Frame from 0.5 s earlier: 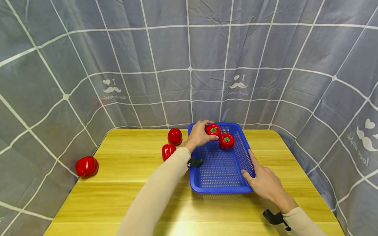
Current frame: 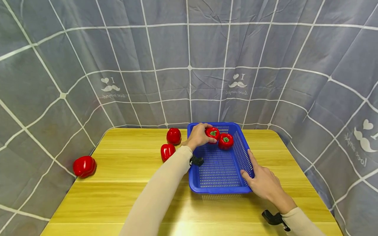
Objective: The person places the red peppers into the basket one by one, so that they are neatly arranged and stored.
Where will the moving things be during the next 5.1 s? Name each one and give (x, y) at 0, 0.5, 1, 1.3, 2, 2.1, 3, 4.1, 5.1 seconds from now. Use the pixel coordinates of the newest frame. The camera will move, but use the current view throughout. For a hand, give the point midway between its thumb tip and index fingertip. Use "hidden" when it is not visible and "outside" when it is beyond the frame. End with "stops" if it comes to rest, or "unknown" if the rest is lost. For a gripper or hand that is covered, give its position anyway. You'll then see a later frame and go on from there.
left hand: (213, 133) (211, 136) (210, 137) (210, 136) (209, 134) (209, 133) (202, 136) (186, 144) (179, 153)

